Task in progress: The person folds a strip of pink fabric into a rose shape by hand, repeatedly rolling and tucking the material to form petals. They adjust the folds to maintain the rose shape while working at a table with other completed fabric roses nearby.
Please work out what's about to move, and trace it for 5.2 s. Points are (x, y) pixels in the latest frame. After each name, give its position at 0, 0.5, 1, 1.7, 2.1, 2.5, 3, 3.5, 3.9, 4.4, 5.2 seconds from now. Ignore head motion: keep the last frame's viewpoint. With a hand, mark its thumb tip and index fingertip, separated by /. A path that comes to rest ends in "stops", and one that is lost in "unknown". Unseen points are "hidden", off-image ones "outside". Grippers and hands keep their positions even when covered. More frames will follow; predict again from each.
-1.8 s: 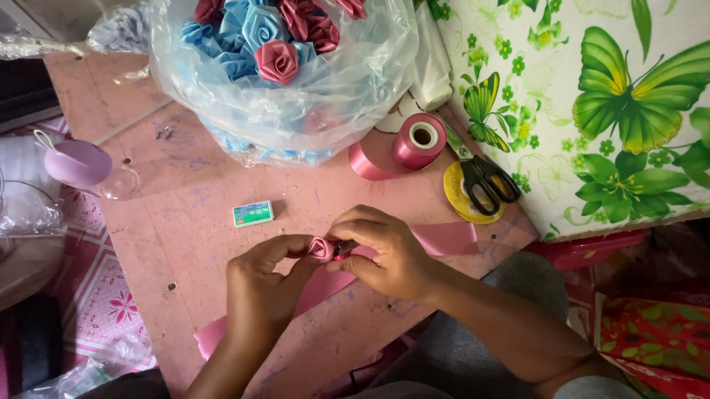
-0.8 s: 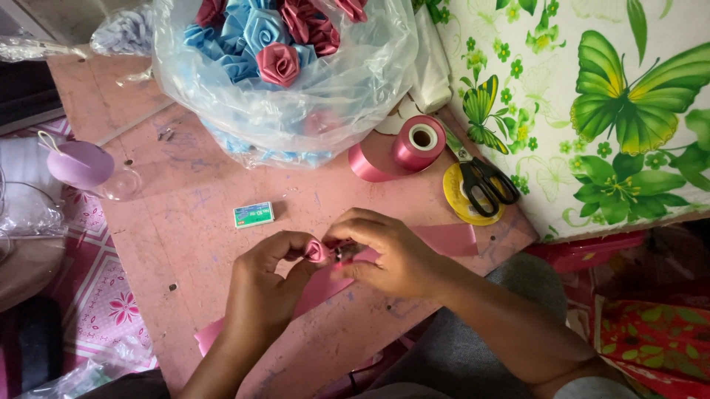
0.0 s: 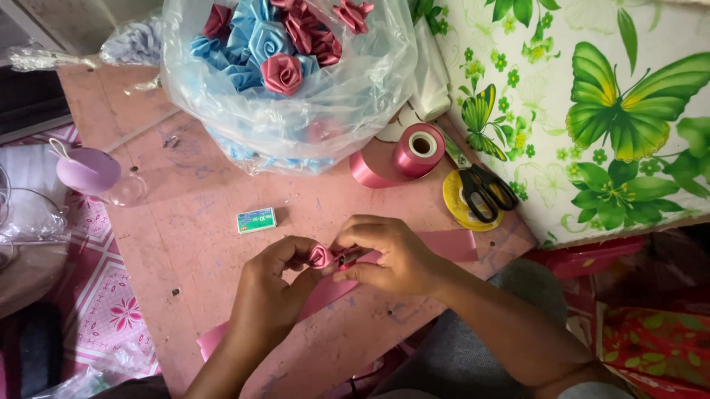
pink ribbon rose: (321, 257) (306, 245) (336, 248) (327, 251) (334, 238) (338, 230) (328, 246) (505, 164) (302, 50) stops
small pink stapler: (347, 259) (357, 226) (385, 217) stops
pink satin ribbon strip: (328, 292) (328, 292) (328, 292) (328, 292) (328, 292) (328, 292) (328, 292) (355, 264) (333, 268) (299, 241) (248, 273)
left hand: (324, 266)/(328, 261) (318, 257)/(316, 254) (325, 269)/(322, 223) (342, 267)/(325, 230) (323, 259)/(306, 221) (310, 262)/(281, 199) (304, 252)/(293, 215) (354, 295)/(345, 260) (315, 265)/(321, 257) (208, 260)/(205, 266) (353, 267)/(342, 273)
right hand: (332, 282)/(333, 258) (358, 238)/(343, 203) (340, 254)/(330, 248) (338, 253)/(334, 249) (331, 256)/(322, 239) (336, 250)/(325, 228) (330, 263)/(324, 253) (472, 181)/(465, 188) (358, 285)/(325, 248) (409, 198)/(393, 189) (361, 264)/(351, 254)

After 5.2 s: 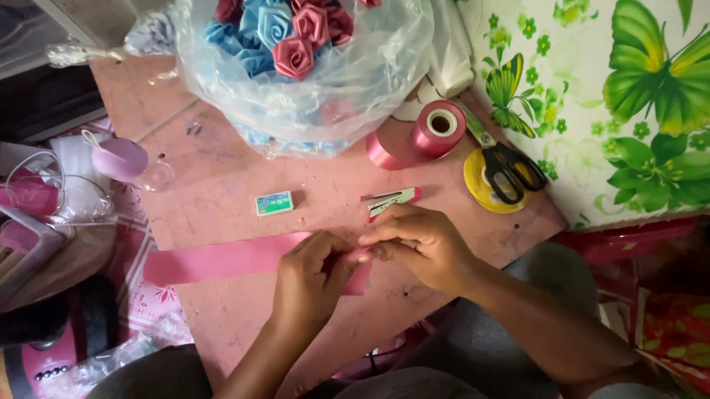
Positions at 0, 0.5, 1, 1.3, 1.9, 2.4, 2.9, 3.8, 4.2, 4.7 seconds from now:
pink satin ribbon strip: (261, 256) (339, 263) (341, 260) (340, 261) (338, 265) (342, 270) (343, 273) stops
left hand: (364, 251)/(355, 257) (358, 257)/(360, 249) (360, 260)/(362, 257) (357, 256)/(361, 252) (353, 255)/(358, 247) (351, 252)/(356, 248) (351, 254)/(354, 249) (346, 247)/(356, 244) (352, 247)/(362, 252) (347, 235)/(356, 226)

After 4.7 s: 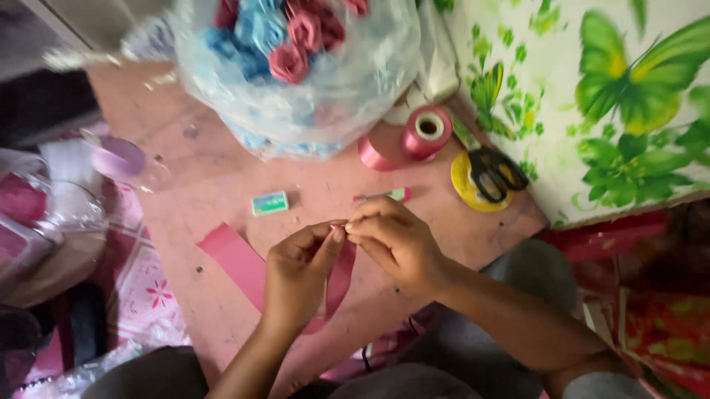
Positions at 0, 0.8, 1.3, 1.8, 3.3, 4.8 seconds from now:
pink satin ribbon strip: (341, 269) (326, 262) (329, 287) (321, 275) (346, 265) (338, 253)
left hand: (340, 233)/(349, 225) (307, 225)/(325, 225) (308, 234)/(331, 226) (302, 249)/(325, 232) (326, 258)/(351, 237) (303, 243)/(318, 240)
right hand: (355, 236)/(349, 232) (349, 217)/(342, 207) (344, 247)/(345, 230) (334, 258)/(337, 233) (361, 227)/(354, 207) (351, 239)/(340, 225)

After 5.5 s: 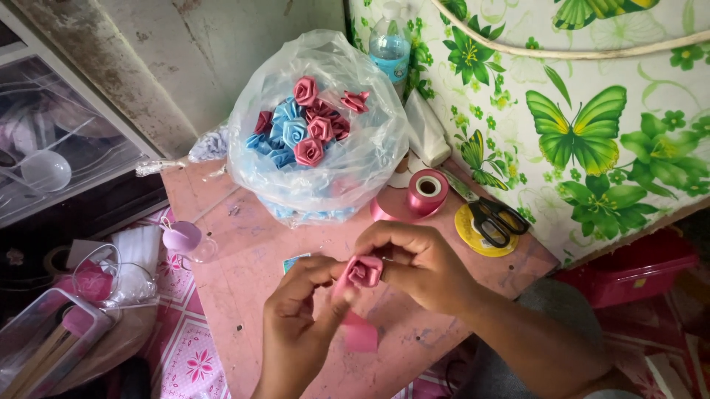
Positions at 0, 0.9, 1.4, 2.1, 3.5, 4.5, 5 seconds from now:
pink satin ribbon strip: (361, 277) (360, 282) (351, 294) (355, 287) (362, 264) (342, 287) (351, 296)
left hand: (357, 290)/(354, 266) (358, 294)/(353, 278) (340, 287)/(348, 276) (335, 275)/(337, 283) (343, 281)/(352, 254) (325, 284)/(335, 281) (335, 294)/(333, 294)
right hand: (362, 271)/(355, 256) (357, 286)/(358, 268) (361, 290)/(357, 275) (362, 280)/(344, 265) (363, 266)/(354, 248) (352, 281)/(349, 284) (355, 285)/(339, 278)

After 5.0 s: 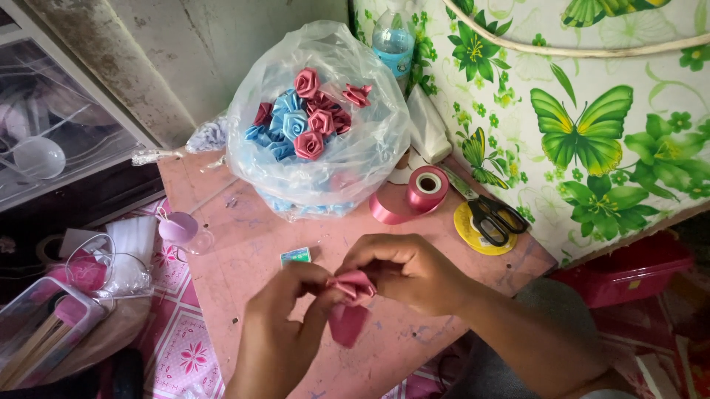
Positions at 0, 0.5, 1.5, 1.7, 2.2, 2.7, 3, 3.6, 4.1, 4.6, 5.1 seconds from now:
pink satin ribbon strip: (352, 290) (360, 268) (364, 270) (364, 272) (364, 266) (365, 259) (359, 271) (353, 280) (352, 298) (353, 293) (360, 274)
left hand: (336, 288)/(334, 289) (339, 282)/(346, 281) (331, 280)/(338, 277) (329, 284)/(346, 283) (342, 296)/(350, 270) (340, 283)/(356, 260) (343, 288)/(341, 278) (340, 282)/(341, 277) (339, 298)/(338, 294) (350, 298)/(348, 289) (350, 294)/(351, 276)
right hand: (356, 280)/(340, 272) (368, 262)/(353, 239) (375, 260)/(366, 250) (369, 261)/(356, 255) (367, 257)/(354, 257) (365, 255)/(355, 238) (359, 271)/(349, 258) (357, 281)/(361, 267) (362, 295)/(363, 286) (350, 286)/(328, 270) (361, 268)/(339, 247)

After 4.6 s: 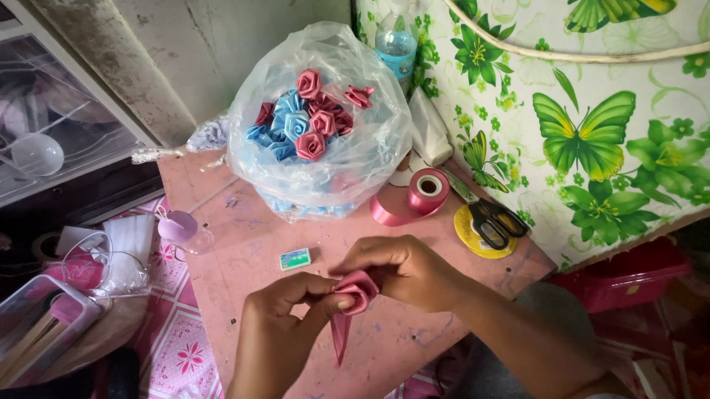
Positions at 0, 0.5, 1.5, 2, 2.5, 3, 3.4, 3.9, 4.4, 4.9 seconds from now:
pink satin ribbon strip: (354, 294) (361, 275) (361, 274) (363, 267) (365, 256) (363, 268) (353, 275) (343, 277) (363, 235) (389, 255)
left hand: (351, 298)/(349, 290) (351, 295)/(352, 277) (323, 273)/(334, 292) (323, 269)/(349, 270) (338, 279)/(348, 259) (347, 285)/(354, 271) (340, 282)/(342, 274) (333, 284)/(330, 279) (335, 276)/(315, 288) (346, 282)/(301, 220)
right hand: (351, 287)/(329, 271) (363, 269)/(341, 248) (363, 271)/(345, 270) (364, 270)/(348, 254) (364, 255)/(354, 243) (359, 269)/(350, 253) (356, 277)/(351, 261) (354, 271)/(345, 266) (375, 239)/(362, 232) (397, 248)/(380, 196)

